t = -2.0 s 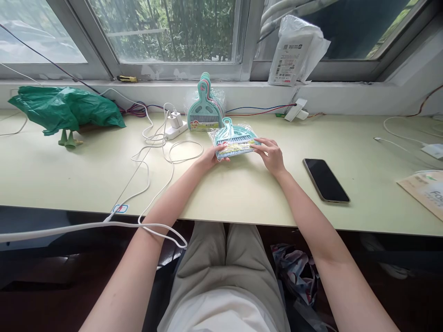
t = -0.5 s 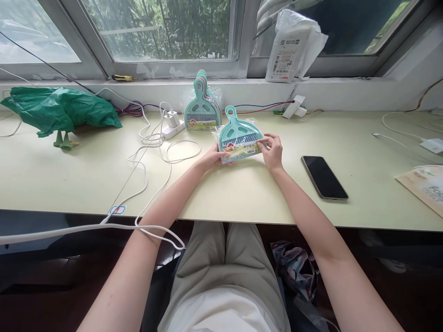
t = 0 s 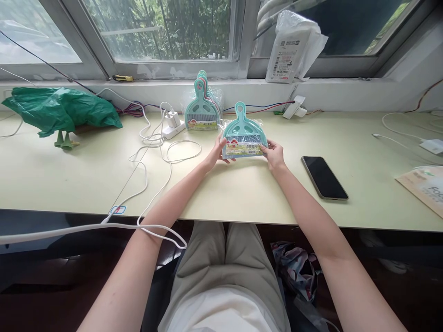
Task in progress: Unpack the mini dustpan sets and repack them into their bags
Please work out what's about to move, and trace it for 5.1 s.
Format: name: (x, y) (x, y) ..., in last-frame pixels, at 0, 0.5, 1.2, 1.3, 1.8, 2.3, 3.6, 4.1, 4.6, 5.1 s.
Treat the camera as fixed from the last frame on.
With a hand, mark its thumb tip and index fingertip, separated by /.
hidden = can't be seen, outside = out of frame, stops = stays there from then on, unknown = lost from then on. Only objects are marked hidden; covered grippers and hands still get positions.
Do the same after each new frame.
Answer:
bagged teal mini dustpan set: (244, 137) (243, 135) (243, 139) (242, 139) (241, 140) (242, 141) hidden (294, 133) stops
teal mini dustpan: (202, 112) (202, 112) (202, 112) (202, 112) (202, 112) (202, 112) (202, 112) (202, 112) (202, 112) (197, 119)
clear plastic bag: (202, 108) (202, 108) (202, 108) (202, 108) (202, 108) (202, 108) (202, 108) (202, 108) (202, 108) (198, 116)
left hand: (231, 141)/(228, 132) (229, 145)/(227, 141) (234, 149)/(227, 142) (234, 150)/(226, 142) (230, 151)/(224, 143) (232, 152)/(224, 147) (208, 145)/(207, 136) (208, 144)/(209, 138) (208, 144)/(210, 140) (207, 143)/(205, 133)
right hand: (258, 144)/(262, 140) (258, 142)/(263, 139) (251, 148)/(257, 141) stops

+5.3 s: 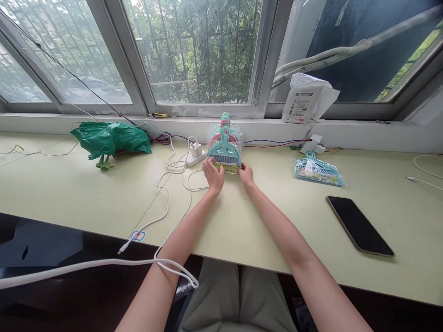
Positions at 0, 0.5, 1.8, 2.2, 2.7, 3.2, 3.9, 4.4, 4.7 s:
teal mini dustpan: (224, 157) (250, 178) (262, 180) (263, 182) (261, 184) (262, 184) (256, 189) (258, 190) (264, 186)
teal mini brush with blue bristles: (224, 156) (249, 174) (257, 175) (258, 177) (256, 180) (257, 179) (252, 185) (254, 186) (259, 181)
colorful paper label card: (226, 168) (251, 189) (266, 187) (267, 189) (266, 189) (267, 188) (263, 193) (264, 193) (269, 189)
clear plastic bag: (224, 153) (249, 173) (256, 176) (256, 178) (253, 180) (252, 179) (244, 185) (238, 182) (219, 163)
left hand: (220, 166)/(214, 158) (238, 171)/(239, 168) (242, 176)/(246, 171) (241, 177)/(243, 177) (234, 171)/(236, 172) (238, 175)/(236, 172) (230, 164)/(230, 166) (230, 164)/(228, 168) (205, 159)/(206, 162)
right hand: (237, 167)/(235, 165) (267, 179)/(265, 179) (268, 180)/(271, 179) (269, 181)/(275, 178) (269, 181)/(273, 179) (270, 181)/(274, 178) (265, 184)/(267, 180) (266, 184)/(267, 179) (271, 180)/(274, 177)

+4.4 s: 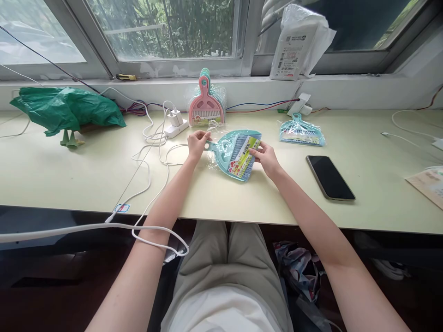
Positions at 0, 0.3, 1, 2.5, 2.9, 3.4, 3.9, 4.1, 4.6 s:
teal mini dustpan: (237, 153) (244, 149) (245, 147) (241, 155) (242, 162) (247, 164) (248, 165) (247, 165) (232, 163)
teal mini brush with blue bristles: (235, 151) (240, 146) (242, 144) (238, 154) (240, 159) (246, 161) (247, 161) (248, 159) hidden
colorful paper label card: (244, 157) (249, 153) (250, 151) (288, 160) (292, 160) stops
clear plastic bag: (221, 150) (200, 132) (181, 136) (186, 141) stops
left hand: (211, 131)/(209, 137) (185, 129)/(186, 132) (190, 126)/(186, 116) (228, 141)/(230, 143) (235, 144)/(240, 147) (238, 145)/(244, 145) (240, 144)/(245, 145) (240, 143)/(246, 144) (224, 146)/(223, 154)
right hand: (247, 148)/(249, 144) (252, 144)/(256, 142) (255, 143)/(258, 141) (296, 142)/(302, 137) (246, 149)/(248, 152) (252, 146)/(254, 157) (256, 144)/(256, 157) (259, 140)/(255, 156) unknown

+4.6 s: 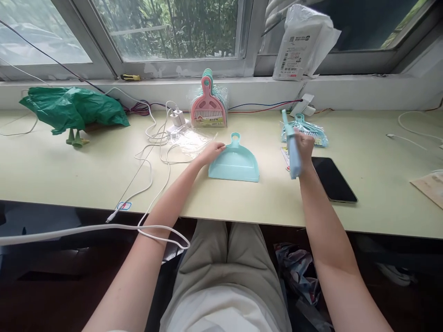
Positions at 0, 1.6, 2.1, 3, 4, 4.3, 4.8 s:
teal mini dustpan: (234, 163) (225, 162) (227, 163) (261, 174) (262, 169) stops
teal mini brush with blue bristles: hidden (268, 166) (266, 170) (259, 170) (262, 169) stops
left hand: (226, 146)/(225, 154) (209, 135)/(208, 142) (219, 145)/(215, 149) (246, 162)/(241, 169) (237, 161)/(243, 160) stops

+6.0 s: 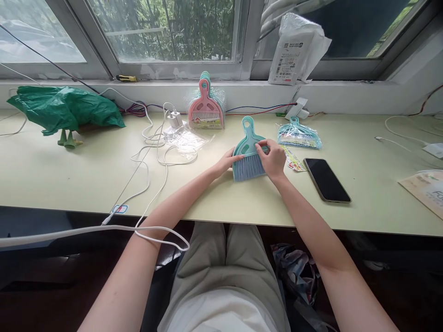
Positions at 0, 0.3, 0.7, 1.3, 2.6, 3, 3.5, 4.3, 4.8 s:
teal mini dustpan: (250, 157) (245, 148) (238, 147) (238, 148) (240, 141) (242, 142) (246, 142) (248, 145) (243, 151)
teal mini brush with blue bristles: (249, 156) (243, 146) (237, 145) (237, 146) (238, 138) (240, 139) (244, 139) (246, 142) (240, 148)
colorful paper label card: (293, 160) (283, 168) (274, 175) (263, 181) (243, 151) (246, 152) (251, 148) (253, 149) (248, 154)
clear plastic bag: (188, 142) (188, 142) (188, 142) (188, 142) (188, 142) (188, 142) (188, 142) (208, 137) (207, 143)
left hand: (247, 155)/(248, 149) (234, 147)/(235, 144) (228, 144)/(227, 142) (229, 146)/(229, 144) (235, 148)/(230, 138) (237, 149)/(233, 140) (230, 139)/(232, 140) (210, 147)/(218, 152) (206, 147)/(211, 146)
right hand: (258, 144)/(258, 147) (274, 153)/(278, 149) (268, 156)/(270, 151) (262, 168)/(268, 168) (247, 149)/(246, 148) (245, 152)/(248, 150) (249, 150)/(251, 150) (252, 152)/(253, 151) (248, 156)/(248, 154)

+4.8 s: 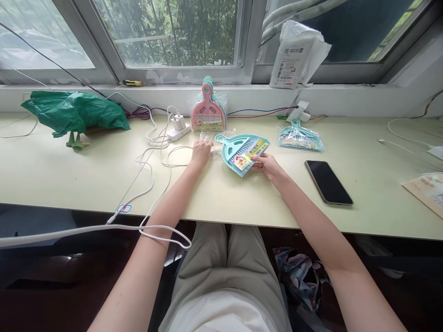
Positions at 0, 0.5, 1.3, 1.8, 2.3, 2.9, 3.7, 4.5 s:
teal mini dustpan: (244, 153) (240, 158) (248, 144) (248, 143) (252, 138) (253, 136) (253, 136) (256, 141)
teal mini brush with blue bristles: (242, 150) (237, 155) (246, 142) (246, 140) (250, 135) (251, 133) (252, 134) (255, 139)
colorful paper label card: (249, 156) (246, 159) (253, 150) (253, 150) (257, 145) (257, 146) (256, 148) (259, 151)
clear plastic bag: (210, 145) (213, 142) (232, 122) (236, 113) (234, 116) (240, 110) (246, 110) (248, 115)
left hand: (208, 149)/(213, 148) (200, 141)/(206, 139) (223, 140)/(219, 130) (232, 140)/(232, 134) (235, 142)/(238, 139) (240, 144)/(243, 140) (246, 154)/(245, 141) (245, 155)/(240, 141)
right hand: (250, 158)/(250, 156) (248, 161)/(248, 159) (251, 152)/(254, 152) (251, 151)/(254, 150) (254, 148)/(258, 147) (255, 149)/(257, 148) (257, 148)/(257, 146) (267, 144)/(269, 142)

